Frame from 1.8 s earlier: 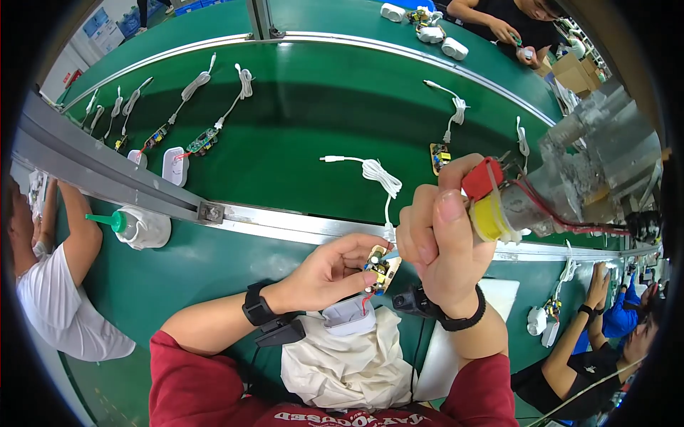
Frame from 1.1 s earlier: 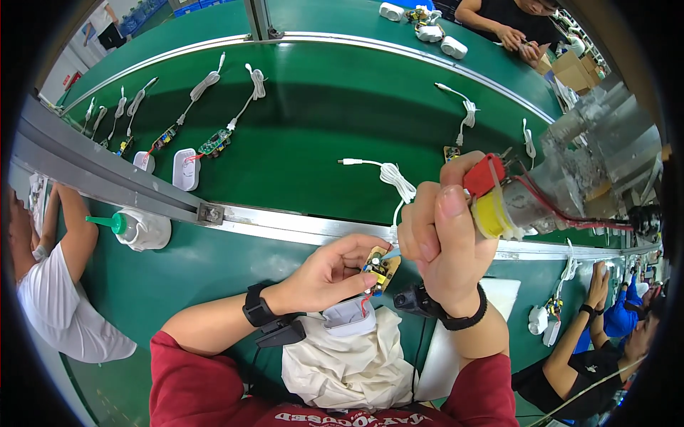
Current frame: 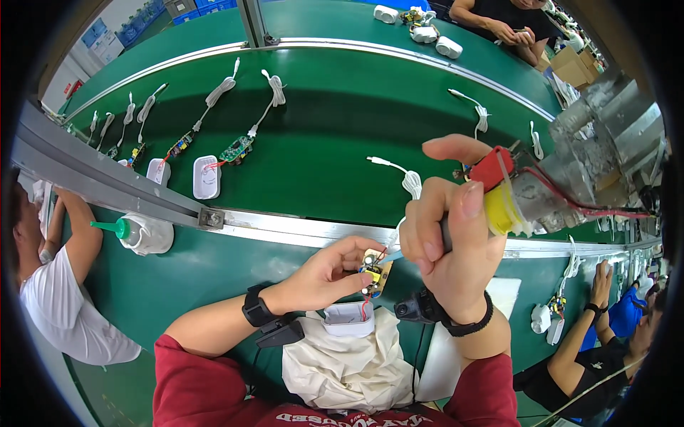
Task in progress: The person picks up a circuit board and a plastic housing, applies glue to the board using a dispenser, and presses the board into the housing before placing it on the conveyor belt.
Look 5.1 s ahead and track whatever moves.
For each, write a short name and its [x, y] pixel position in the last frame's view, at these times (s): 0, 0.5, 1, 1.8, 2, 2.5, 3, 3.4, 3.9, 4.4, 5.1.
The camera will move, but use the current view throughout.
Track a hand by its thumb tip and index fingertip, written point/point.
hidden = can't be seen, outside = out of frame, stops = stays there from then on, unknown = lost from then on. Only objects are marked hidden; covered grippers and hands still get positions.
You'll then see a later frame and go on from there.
glue dispenser with red switch: [554, 190] [583, 208] [598, 194] [588, 212] [577, 200] [537, 191] [499, 193] [490, 197] [496, 196] [507, 188] [545, 196]
circuit board with white housing and cable: [374, 274] [395, 203] [403, 135] [405, 165] stops
circuit board with white housing and cable: [236, 149] [236, 149] [236, 149] [296, 193] [342, 257] [368, 268] [359, 263] [356, 266] [358, 265] [366, 262] [372, 268]
left hand: [371, 280]/[387, 250] [390, 204]/[405, 181] [413, 142]/[401, 114] [278, 168]/[303, 172] [331, 233]/[343, 231] [367, 278]/[375, 251] [359, 278]/[369, 252] [358, 277]/[368, 251] [360, 279]/[370, 252] [365, 279]/[375, 249] [370, 277]/[384, 249]
right hand: [479, 178]/[430, 145] [502, 222]/[445, 175] [518, 201]/[463, 168] [497, 223]/[451, 195] [488, 205]/[444, 179] [449, 183]/[420, 161] [415, 185]/[409, 191] [414, 188]/[408, 195] [426, 186]/[414, 192] [436, 173]/[426, 183] [480, 182]/[442, 146]

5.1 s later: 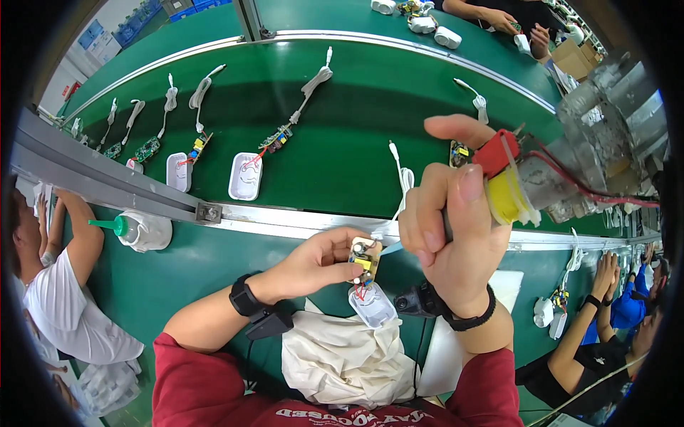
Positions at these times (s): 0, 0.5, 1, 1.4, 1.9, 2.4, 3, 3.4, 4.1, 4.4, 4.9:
glue dispenser with red switch: [554, 176] [592, 189] [604, 198] [603, 197] [567, 172] [514, 160] [494, 165] [491, 166] [492, 162] [498, 163] [554, 185]
circuit board with white housing and cable: [363, 260] [397, 148] [392, 154] stops
circuit board with white housing and cable: [276, 140] [276, 140] [296, 144] [290, 165] [369, 263] [363, 258] [357, 253] [358, 255] [362, 255] stops
left hand: [363, 270]/[378, 241] [403, 161]/[418, 122] [304, 155]/[299, 126] [285, 148]/[294, 156] [361, 262]/[368, 243] unknown
right hand: [477, 159]/[434, 122] [491, 187]/[433, 141] [500, 193]/[440, 144] [494, 185]/[437, 144] [469, 156]/[429, 127] [421, 150]/[407, 148] [406, 156]/[401, 166] [403, 156]/[397, 169] [407, 143]/[406, 168] [406, 149]/[396, 136] [443, 166]/[414, 131]

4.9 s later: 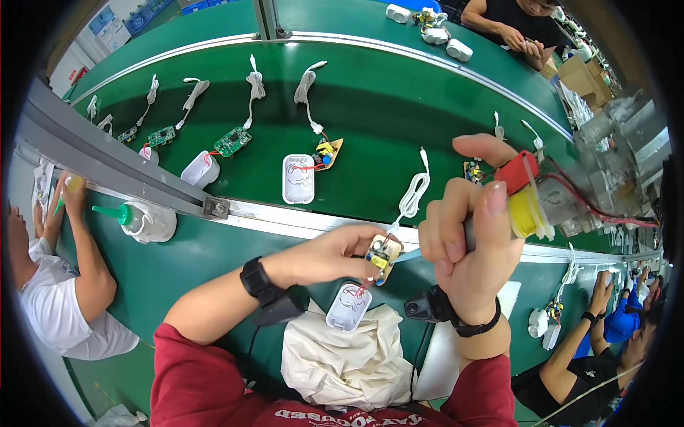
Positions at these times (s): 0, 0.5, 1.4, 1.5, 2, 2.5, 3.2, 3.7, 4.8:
glue dispenser with red switch: [569, 195] [587, 200] [588, 197] [584, 193] [547, 182] [514, 180] [568, 259] [613, 383] hidden
circuit board with white housing and cable: [382, 256] [406, 161] [430, 162] stops
circuit board with white housing and cable: [327, 153] [327, 153] [382, 247] [394, 253] [391, 243] [343, 231] [326, 379] hidden hidden
left hand: [382, 271]/[400, 242] [411, 155]/[415, 118] [361, 233]/[360, 222] [370, 249]/[372, 234] [381, 269]/[395, 241] [358, 266]/[378, 231] [334, 301]/[354, 253] unknown
right hand: [488, 175]/[457, 142] [514, 190]/[474, 150] [517, 182]/[488, 149] [518, 172]/[481, 145] [481, 165]/[461, 158] [457, 156]/[433, 159] [484, 267]/[462, 252] outside/[529, 423] unknown

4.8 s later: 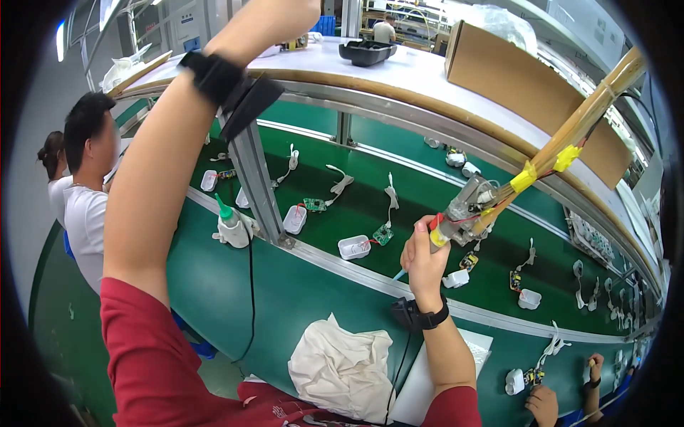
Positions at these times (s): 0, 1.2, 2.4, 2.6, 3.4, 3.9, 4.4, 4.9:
glue dispenser with red switch: [462, 217] [446, 192] [436, 194] [436, 194] [436, 190] [448, 194] [444, 189] [443, 189]
circuit board with white housing and cable: [382, 235] [391, 210] [388, 241] [388, 240] [385, 231] [394, 230] [388, 225] [409, 202]
left hand: outside [393, 215]/[387, 213] [387, 247]/[395, 242] [387, 247]/[395, 242] [386, 244]/[394, 240] [393, 248]/[400, 243] [392, 247]/[398, 242] [419, 214]/[417, 201]
right hand: [419, 223]/[419, 225] [415, 192]/[412, 195] [412, 193]/[411, 198] [411, 194]/[411, 199] [411, 190]/[412, 196] [422, 192]/[423, 199] [419, 187]/[417, 185] [416, 189]/[413, 187]

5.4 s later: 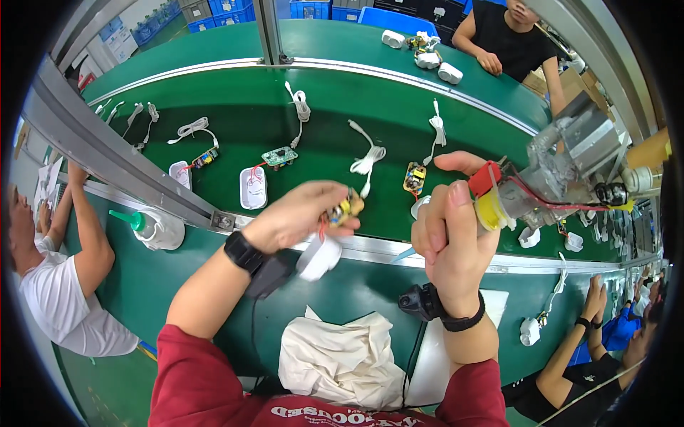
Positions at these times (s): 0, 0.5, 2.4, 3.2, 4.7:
glue dispenser with red switch: [537, 190] [540, 203] [539, 205] [535, 206] [546, 210]
circuit board with white housing and cable: [342, 210] [373, 267] [377, 269] [410, 172] [410, 172]
circuit board with white housing and cable: [279, 157] [279, 157] [279, 157] hidden [373, 272]
left hand: [349, 194]/[356, 199] [374, 276]/[389, 263] [379, 286]/[393, 265] [396, 172]/[396, 145] [381, 289]/[393, 266]
right hand: [458, 178]/[441, 160] [464, 193]/[448, 184] [460, 193]/[445, 177] [452, 207]/[433, 170] [464, 203]/[457, 206]

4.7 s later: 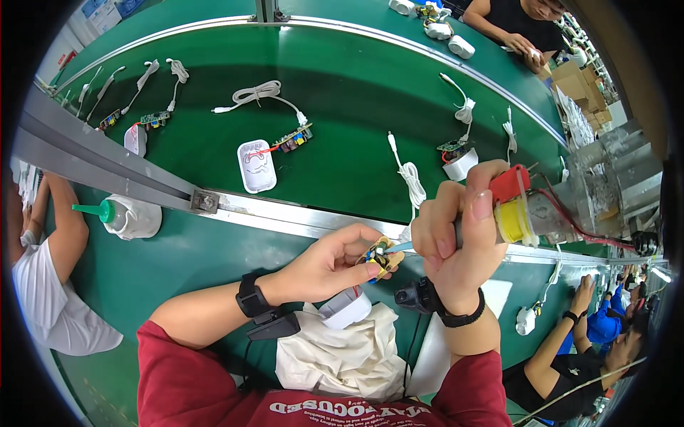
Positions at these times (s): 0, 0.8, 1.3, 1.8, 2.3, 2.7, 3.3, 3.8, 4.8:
glue dispenser with red switch: [560, 208] [552, 206] [553, 199] [554, 197] [528, 186] [529, 181] [544, 196] stops
circuit board with white housing and cable: [382, 258] [366, 257] [361, 257] [347, 255] [389, 136] stops
circuit board with white housing and cable: [294, 138] [294, 138] [294, 138] [294, 138] [309, 157] [321, 174] [340, 252] [333, 254] [323, 250]
left hand: [376, 269]/[388, 245] [366, 274]/[376, 251] [364, 274]/[374, 251] [358, 258]/[370, 240] [392, 149]/[396, 116] [331, 168]/[333, 167] [351, 262]/[364, 241] stops
right hand: [483, 192]/[470, 192] [474, 183]/[460, 188] [473, 176]/[453, 173] [471, 177]/[434, 138] [439, 173]/[416, 143] [432, 164]/[412, 137] [454, 170]/[440, 157] [448, 175]/[441, 175] [444, 176]/[440, 181]

